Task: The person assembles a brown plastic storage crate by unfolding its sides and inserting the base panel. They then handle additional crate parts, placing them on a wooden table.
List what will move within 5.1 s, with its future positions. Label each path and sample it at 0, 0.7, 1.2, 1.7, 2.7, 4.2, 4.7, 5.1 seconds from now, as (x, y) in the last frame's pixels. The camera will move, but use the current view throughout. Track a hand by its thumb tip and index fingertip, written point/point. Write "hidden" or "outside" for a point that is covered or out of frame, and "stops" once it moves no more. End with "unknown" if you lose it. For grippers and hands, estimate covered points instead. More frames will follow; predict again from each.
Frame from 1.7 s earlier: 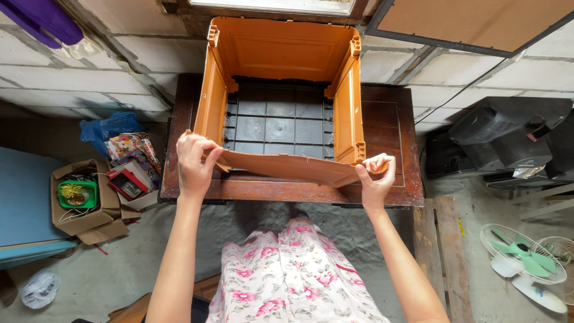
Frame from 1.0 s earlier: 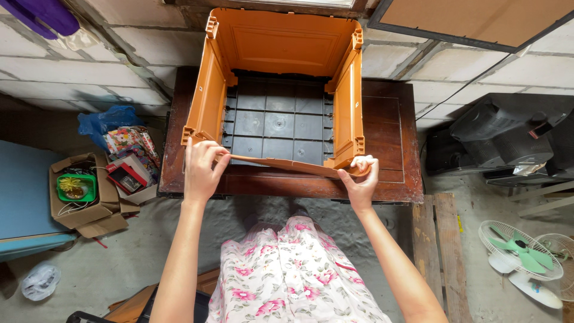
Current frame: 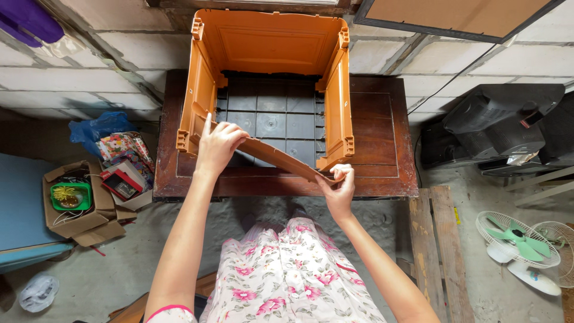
brown plastic crate panel: (276, 158) (272, 133) (281, 128) (279, 130) (268, 149) (268, 163) (268, 163) (272, 159)
left hand: (245, 138)/(245, 135) (240, 109)/(240, 108) (248, 113)/(247, 109) (235, 118)/(231, 109) (222, 141)/(209, 139) (200, 136)/(210, 144) (197, 147)/(208, 136) (197, 149)/(206, 140)
right hand: (317, 175)/(337, 178) (314, 160)/(327, 156) (335, 140)/(340, 138) (334, 142)/(337, 138) (308, 149)/(310, 132) (262, 157)/(278, 152) (264, 155)/(280, 150) (291, 152)/(293, 141)

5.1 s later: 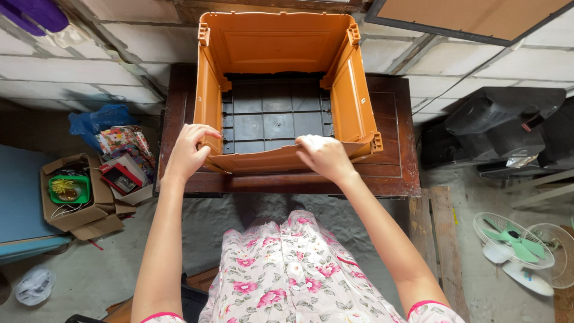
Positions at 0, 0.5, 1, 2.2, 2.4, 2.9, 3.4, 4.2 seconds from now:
brown plastic crate panel: (280, 160) (291, 158) (296, 158) (290, 159) stops
left hand: (204, 148)/(214, 139) (237, 147)/(239, 146) (259, 159)/(253, 155) (245, 161)/(240, 155) (231, 162)/(226, 158) stops
right hand: (299, 152)/(301, 142) (349, 147)/(353, 141) (373, 157)/(365, 138) (365, 155)/(359, 134) (364, 155)/(366, 143) (367, 156)/(367, 147) (361, 163)/(366, 152) (358, 157)/(365, 151)

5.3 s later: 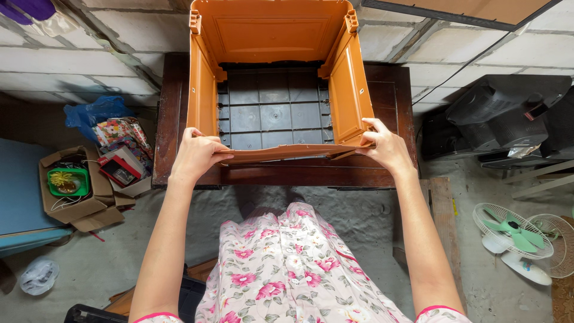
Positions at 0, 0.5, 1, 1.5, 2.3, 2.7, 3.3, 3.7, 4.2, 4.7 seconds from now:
brown plastic crate with black base: (274, 85) (274, 85) (274, 85) (274, 85) (274, 85) (274, 85) (277, 89) (276, 93) (272, 96) (267, 100)
brown plastic crate panel: (286, 153) (287, 151) (286, 152) (286, 152) (284, 155) (284, 155) (283, 161) (281, 164) (276, 168) (266, 172)
left hand: (232, 157)/(225, 152) (231, 152)/(225, 149) (231, 151)/(225, 148) (231, 153)/(227, 140) (204, 139)/(188, 114) (197, 136)/(191, 113) (196, 140)/(191, 118) (203, 133)/(191, 121) (190, 130)/(191, 120) (181, 123)/(182, 112)
right hand: (358, 153)/(366, 145) (353, 154)/(368, 148) (351, 155)/(366, 151) (351, 154)/(357, 142) (367, 128)/(377, 110) (367, 132)/(372, 119) (366, 142)/(372, 137) (358, 134)/(371, 130) (367, 143)/(371, 134) (360, 158)/(362, 150)

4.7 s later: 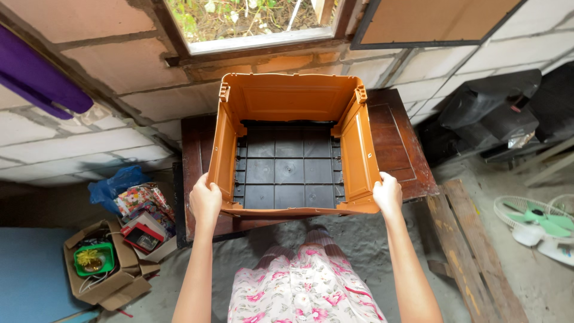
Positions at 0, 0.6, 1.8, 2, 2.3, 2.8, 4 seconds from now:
brown plastic crate with black base: (291, 148) (296, 154) (470, 216) (496, 229) (525, 241) (535, 252) (480, 256)
brown plastic crate panel: (295, 212) (295, 220) (420, 274) (437, 282) (455, 287) (459, 284) (419, 276)
left hand: (210, 183)/(209, 173) (211, 182)/(212, 172) (400, 199)/(399, 190) (432, 202)/(432, 192) (470, 201)/(471, 191) (501, 192)/(502, 188) (464, 204)/(463, 201)
right hand: (379, 181)/(378, 174) (381, 198)/(383, 190) (548, 309)/(553, 303) outside outside outside outside

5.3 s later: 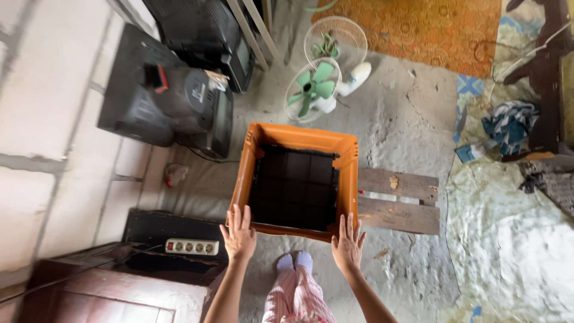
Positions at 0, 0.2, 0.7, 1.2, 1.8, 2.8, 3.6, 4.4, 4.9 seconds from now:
left hand: (252, 228)/(243, 204) (260, 234)/(251, 211) (268, 319)/(231, 309) outside outside outside outside outside outside
right hand: (333, 235)/(344, 214) (317, 236)/(323, 213) (287, 288)/(278, 258) outside outside outside outside outside outside

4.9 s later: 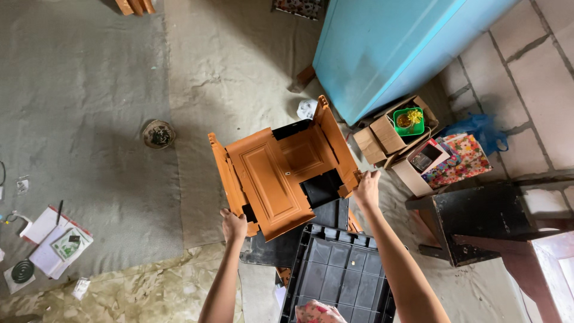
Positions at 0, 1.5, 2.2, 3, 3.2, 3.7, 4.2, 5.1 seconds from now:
partly assembled brown crate with loose panels: (283, 172) (294, 179) (348, 220) (464, 307) outside outside outside outside
left hand: (242, 213)/(229, 211) (229, 217)/(219, 213) (271, 222)/(263, 214) (379, 251)/(374, 239) (410, 264)/(405, 249) (465, 283)/(461, 268) (511, 273)/(507, 259) (570, 265)/outside
right hand: (354, 186)/(364, 173) (377, 202)/(379, 193) (429, 276)/(437, 267) outside outside outside outside outside

